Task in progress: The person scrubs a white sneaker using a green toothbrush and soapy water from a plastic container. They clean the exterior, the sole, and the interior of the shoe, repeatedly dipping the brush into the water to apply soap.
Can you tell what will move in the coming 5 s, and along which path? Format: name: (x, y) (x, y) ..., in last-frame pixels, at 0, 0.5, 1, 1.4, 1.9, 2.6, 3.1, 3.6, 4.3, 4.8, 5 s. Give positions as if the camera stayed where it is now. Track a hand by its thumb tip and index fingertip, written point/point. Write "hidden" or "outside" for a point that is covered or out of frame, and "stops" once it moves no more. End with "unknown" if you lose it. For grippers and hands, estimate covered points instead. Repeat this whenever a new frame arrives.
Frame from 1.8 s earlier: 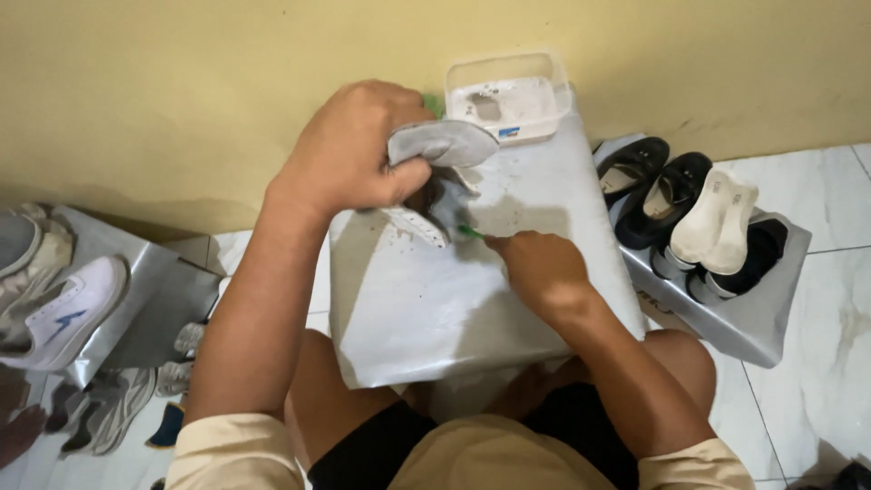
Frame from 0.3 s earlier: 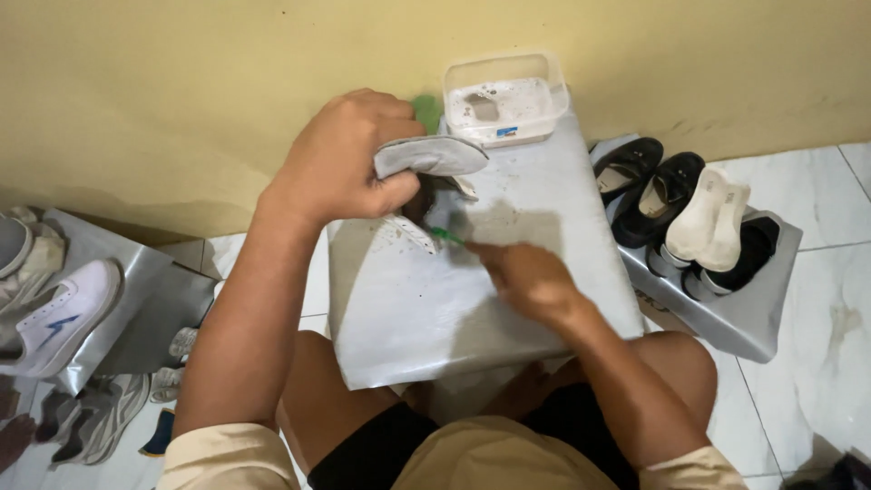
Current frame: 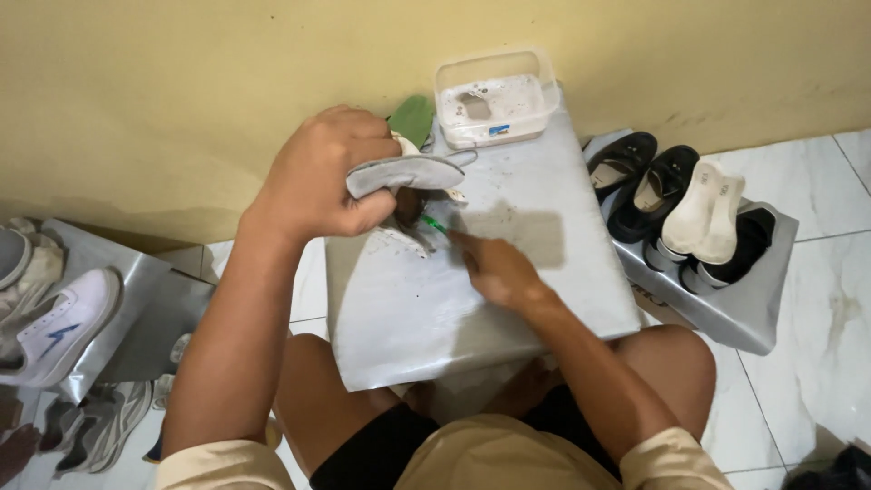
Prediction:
white sneaker: (406, 197) (397, 198) (401, 199) (412, 195) (417, 184) (415, 180) (411, 174) (415, 171) (390, 185) (394, 243) (406, 248)
green toothbrush: (446, 233) (437, 236) (442, 238) (462, 233) (458, 219) (455, 245) (469, 248) (474, 251) (504, 275) (552, 147) (520, 98)
left hand: (379, 195)/(373, 184) (379, 196)/(385, 182) (386, 195)/(383, 187) (389, 190)/(388, 175) (399, 179)/(388, 168) (408, 175)/(389, 163) (401, 154)/(387, 140) (399, 144)/(398, 135) (368, 136)/(344, 129) (289, 188)/(287, 172) (304, 216)/(294, 199)
right hand: (469, 258)/(447, 231) (458, 260)/(441, 238) (468, 269)/(448, 244) (484, 252)/(460, 226) (494, 242)/(450, 215) (479, 266)/(455, 252) (495, 267)/(471, 246) (505, 271)/(480, 249) (533, 298)/(507, 276) (566, 172)/(551, 143) (535, 112)/(522, 96)

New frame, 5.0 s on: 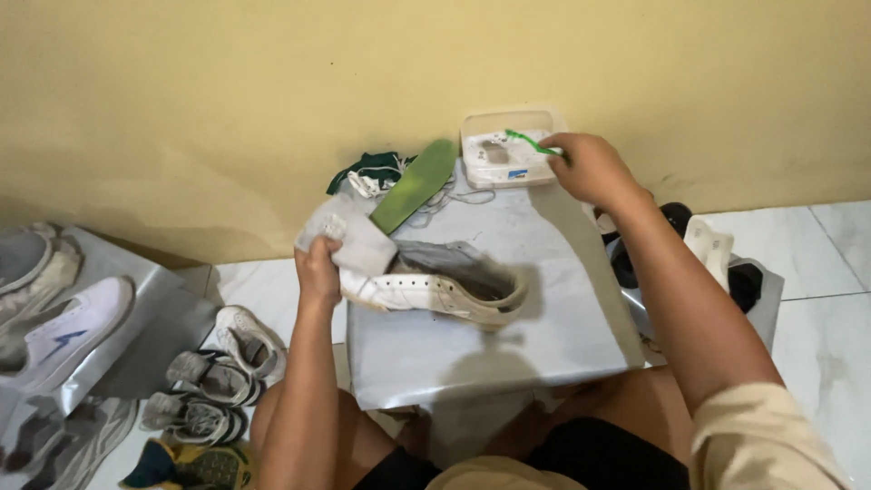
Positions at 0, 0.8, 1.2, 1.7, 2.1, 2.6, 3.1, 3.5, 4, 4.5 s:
white sneaker: (422, 276) (418, 267) (418, 267) (422, 267) (422, 264) (409, 234) (447, 234) (450, 235) (459, 241) (467, 237)
green toothbrush: (540, 147) (546, 165) (560, 182) (548, 180) (566, 187) (560, 190) (504, 294) (521, 267) hidden hidden
left hand: (331, 237)/(321, 222) (347, 279)/(331, 263) (354, 283)/(345, 274) (353, 290)/(351, 288) (348, 289)/(352, 287) (346, 285)/(351, 281) (420, 313)/(414, 299) (427, 305)/(453, 276) (442, 320)/(502, 305) (474, 263)/(476, 253)
right hand: (553, 160)/(542, 146) (564, 172)/(560, 166) (568, 201)/(564, 188) (556, 193)/(551, 181) (575, 211)/(571, 195) (571, 214)/(566, 198) (513, 310)/(503, 298) (530, 279)/(522, 269) (503, 318)/(491, 313) (500, 310)/(491, 303)

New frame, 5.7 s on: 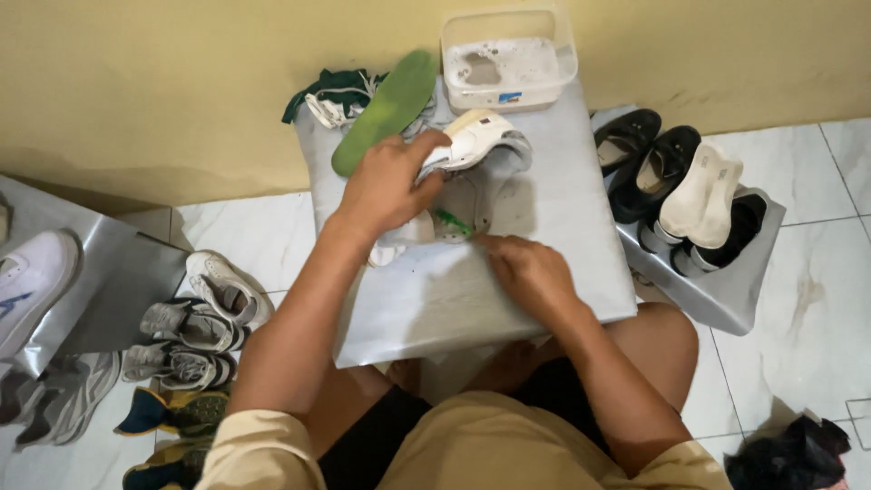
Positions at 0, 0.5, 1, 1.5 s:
green toothbrush: (471, 234) (503, 208) (508, 195) (472, 243)
left hand: (437, 180)/(444, 147) (447, 184)/(451, 174) stops
right hand: (490, 253)/(480, 248) (513, 229)/(513, 221) (519, 213)/(510, 198) (486, 262)/(472, 244)

